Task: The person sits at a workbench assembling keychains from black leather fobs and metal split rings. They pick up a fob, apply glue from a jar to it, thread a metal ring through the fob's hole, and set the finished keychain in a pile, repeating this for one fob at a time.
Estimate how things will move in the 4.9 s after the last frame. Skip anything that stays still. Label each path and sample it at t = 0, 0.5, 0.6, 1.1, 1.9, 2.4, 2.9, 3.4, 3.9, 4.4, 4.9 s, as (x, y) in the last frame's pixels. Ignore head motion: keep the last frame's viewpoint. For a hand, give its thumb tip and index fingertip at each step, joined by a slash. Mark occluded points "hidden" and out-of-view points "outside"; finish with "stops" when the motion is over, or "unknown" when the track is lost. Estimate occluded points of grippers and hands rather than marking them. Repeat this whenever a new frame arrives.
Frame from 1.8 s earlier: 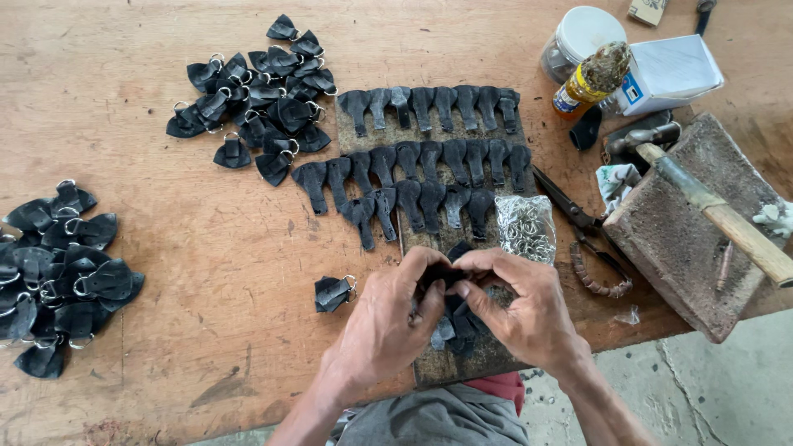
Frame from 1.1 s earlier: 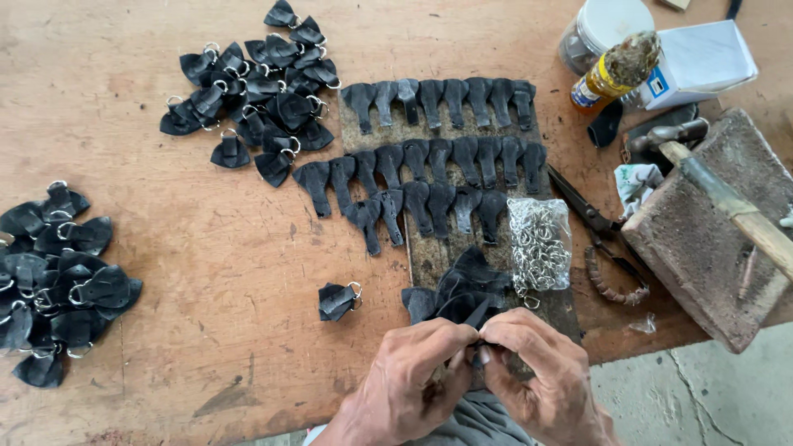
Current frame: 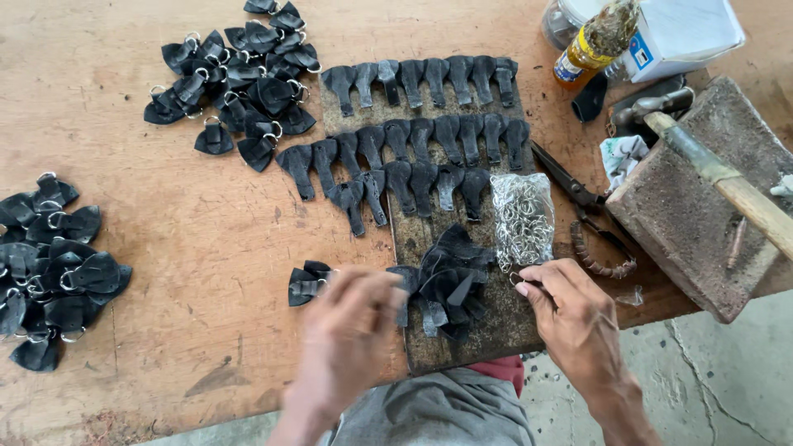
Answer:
black leather fob: (444, 282) (451, 275) (431, 281) (415, 274) (440, 272) (435, 273) (439, 263) (436, 260) (443, 254) (444, 247) (444, 242)
silver metal ring: (517, 279) (518, 289) (512, 288) (477, 280) (456, 277) (456, 281) (450, 269) (451, 269) (462, 254) (460, 245) (461, 239)
left hand: (398, 297)/(395, 280) (441, 290)/(428, 286) (437, 277)/(427, 275) (433, 279)/(431, 266) (440, 279)/(431, 248) (443, 279)/(438, 262) (451, 284)/(440, 269) (441, 277)/(438, 264) (440, 286)/(436, 265) (439, 273)/(428, 244) (438, 266)/(415, 232)
right hand: (520, 287)/(523, 274) (518, 301)/(525, 294) (513, 302)/(517, 281) (478, 296)/(480, 266) (456, 292)/(456, 266) (468, 290)/(460, 252) (465, 269)/(456, 247) (459, 273)/(452, 244) (466, 261)/(458, 245) (468, 248)/(459, 236) (467, 243)/(462, 230)

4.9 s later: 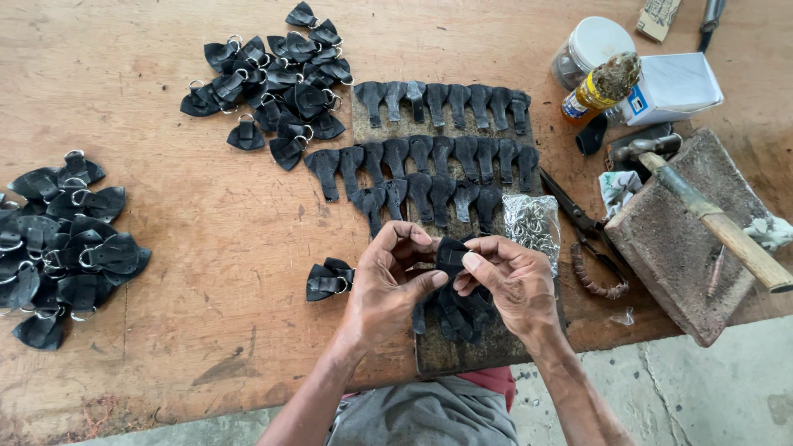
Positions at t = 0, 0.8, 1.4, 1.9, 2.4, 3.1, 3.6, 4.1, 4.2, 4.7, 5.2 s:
black leather fob: (451, 256) (457, 257) (452, 259) (449, 266) (443, 274) (440, 305) (440, 323) (424, 337) (421, 331) (322, 287) (321, 286)
silver metal ring: (470, 254) (476, 252) (471, 258) (461, 261) (465, 277) (451, 295) (460, 317) (405, 301) (395, 299) (348, 285) (348, 284)
left hand: (445, 277)/(426, 244) (406, 241)/(429, 238) (447, 268)/(449, 256) (446, 280)/(439, 269) (435, 279)/(438, 269) (430, 314)/(433, 307) (447, 335)/(448, 312) (422, 351)/(424, 336) (421, 341)/(419, 329) (327, 295)/(309, 277) (455, 308)/(456, 269)
right hand: (471, 259)/(466, 247) (474, 259)/(471, 245) (469, 266)/(464, 256) (459, 271)/(454, 259) (479, 271)/(466, 271) (452, 304)/(452, 294) (466, 326)/(464, 307) (441, 343)/(440, 325) (433, 346)/(433, 320) (516, 296)/(509, 282) (510, 301)/(515, 297)

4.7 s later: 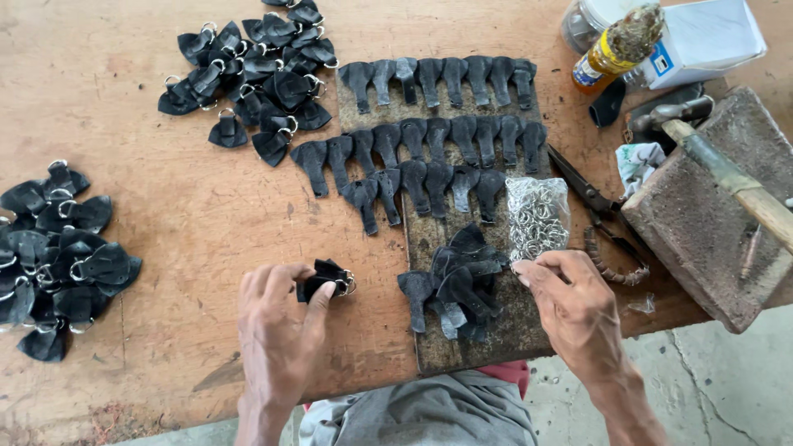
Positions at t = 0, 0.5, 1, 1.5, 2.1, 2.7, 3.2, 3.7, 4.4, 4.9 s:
black leather fob: (456, 287) (460, 280) (462, 268) (453, 286) (451, 277) (450, 279) (450, 287) (444, 291) (443, 276) (448, 268)
silver metal ring: (515, 266) (521, 275) (514, 289) (493, 286) (478, 273) (472, 283) (468, 290) (465, 289) (459, 283) (465, 271)
left hand: (328, 289)/(308, 272) (460, 298)/(460, 257) (438, 295)/(445, 291) (439, 292)/(425, 278) (441, 280)/(426, 270) (449, 286)/(447, 267) (449, 289)/(448, 274) (452, 296)/(453, 282) (445, 282)/(425, 260) (475, 305)/(447, 263)
right hand: (527, 281)/(519, 267) (521, 287)/(525, 282) (515, 304)/(517, 291) (502, 291)/(507, 269) (483, 290)/(487, 261) (476, 299)/(477, 268) (472, 306)/(468, 281) (475, 299)/(468, 279) (482, 288)/(464, 263) (474, 270)/(465, 274)

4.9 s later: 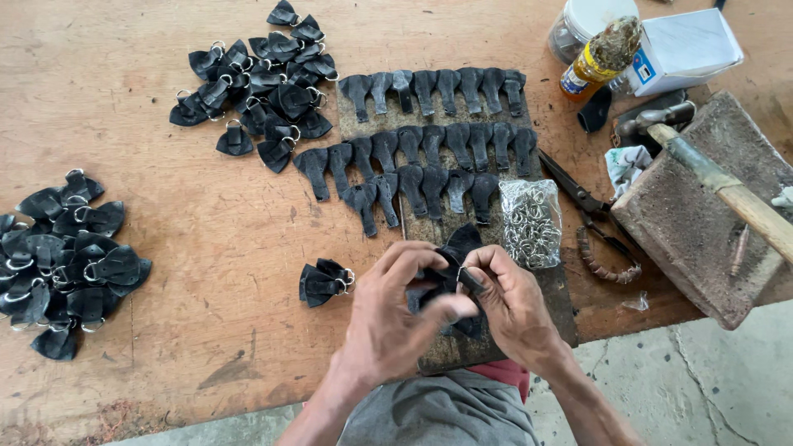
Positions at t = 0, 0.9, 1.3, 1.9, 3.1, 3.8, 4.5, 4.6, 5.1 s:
black leather fob: (446, 273) (446, 269) (446, 261) (448, 260) (455, 258) (446, 264) (447, 291) (445, 292) (445, 298)
silver metal ring: (462, 274) (464, 270) (461, 261) hidden hidden (467, 261) (472, 286) (472, 287) (447, 285)
left hand: (471, 305)/(443, 265) (448, 289)/(442, 263) (432, 272)/(425, 248) (433, 269)/(423, 249) (419, 247)/(440, 251) (441, 273)/(445, 262) (444, 303)/(445, 281) (442, 307)/(445, 286) (436, 319)/(441, 296)
right hand: (471, 273)/(463, 278) (466, 280)/(461, 257) (466, 266)/(460, 252) (468, 262)/(460, 251) (471, 258)/(467, 248) (462, 276)/(455, 258) (468, 302)/(463, 278) (466, 301)/(458, 280) (453, 294)/(447, 286)

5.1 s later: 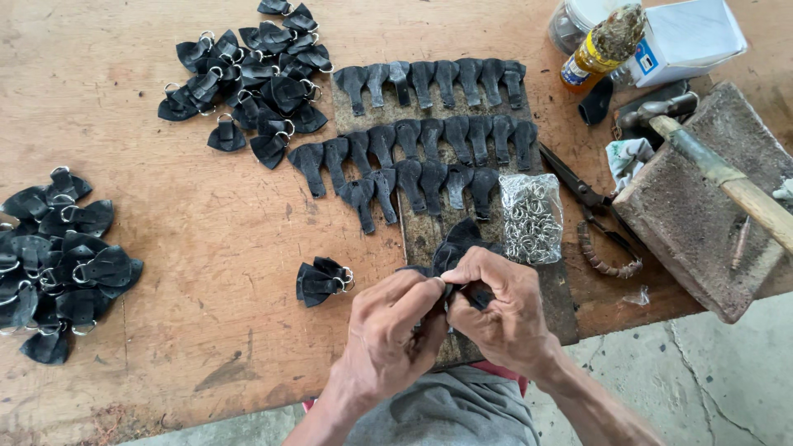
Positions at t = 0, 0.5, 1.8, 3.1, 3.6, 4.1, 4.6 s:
black leather fob: (444, 295) (416, 278) (423, 286) (425, 280) (437, 278) (448, 275) (457, 347)
silver metal ring: (446, 281) (435, 273) (447, 289) (447, 276) (458, 275) (470, 274) (418, 278)
left hand: (435, 316)/(440, 293) (417, 286)/(427, 263) (436, 291)/(432, 290) (421, 287)/(422, 279) (433, 284)/(439, 275) (444, 282)/(441, 267) (450, 388)/(455, 365)
right hand: (451, 290)/(446, 282) (441, 291)/(443, 273) (456, 300)/(466, 303) (456, 288)/(440, 263) (477, 247)/(460, 244) (465, 290)/(457, 265) (473, 346)/(470, 329)

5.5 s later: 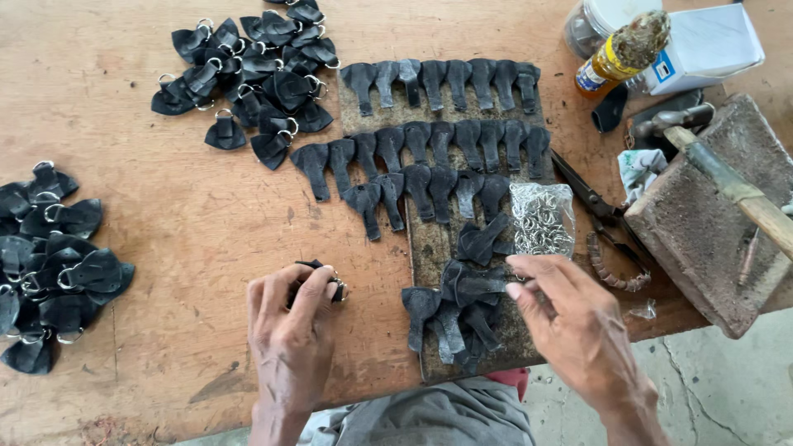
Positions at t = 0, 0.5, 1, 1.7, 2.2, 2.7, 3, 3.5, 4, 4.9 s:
black leather fob: (471, 285) (471, 285) (472, 284) (473, 283) (467, 292) (471, 280) (470, 279) (458, 276) (466, 277) (461, 259)
silver metal ring: hidden hidden hidden (532, 303) (509, 290) (497, 278) (490, 272) (477, 277) (471, 282) (477, 268)
clear plastic bag of metal rings: (541, 221) (541, 221) (545, 245) (547, 229) stops
left hand: (327, 296)/(325, 273) (429, 290)/(429, 272) (493, 297)/(510, 265) (460, 297)/(450, 263) (445, 297)/(439, 282) (448, 283)/(440, 269) (451, 283)/(447, 266) (455, 280)/(461, 256) (451, 280)/(433, 259) (471, 282)/(459, 267)
right hand: (512, 294)/(507, 264) (539, 281)/(544, 261) (553, 246)/(546, 241) (531, 316)/(537, 295) (519, 299)/(516, 283) (508, 283)/(500, 264) (496, 285)/(493, 257) (477, 296)/(474, 264) (500, 281)/(486, 247) (481, 276)/(482, 261)

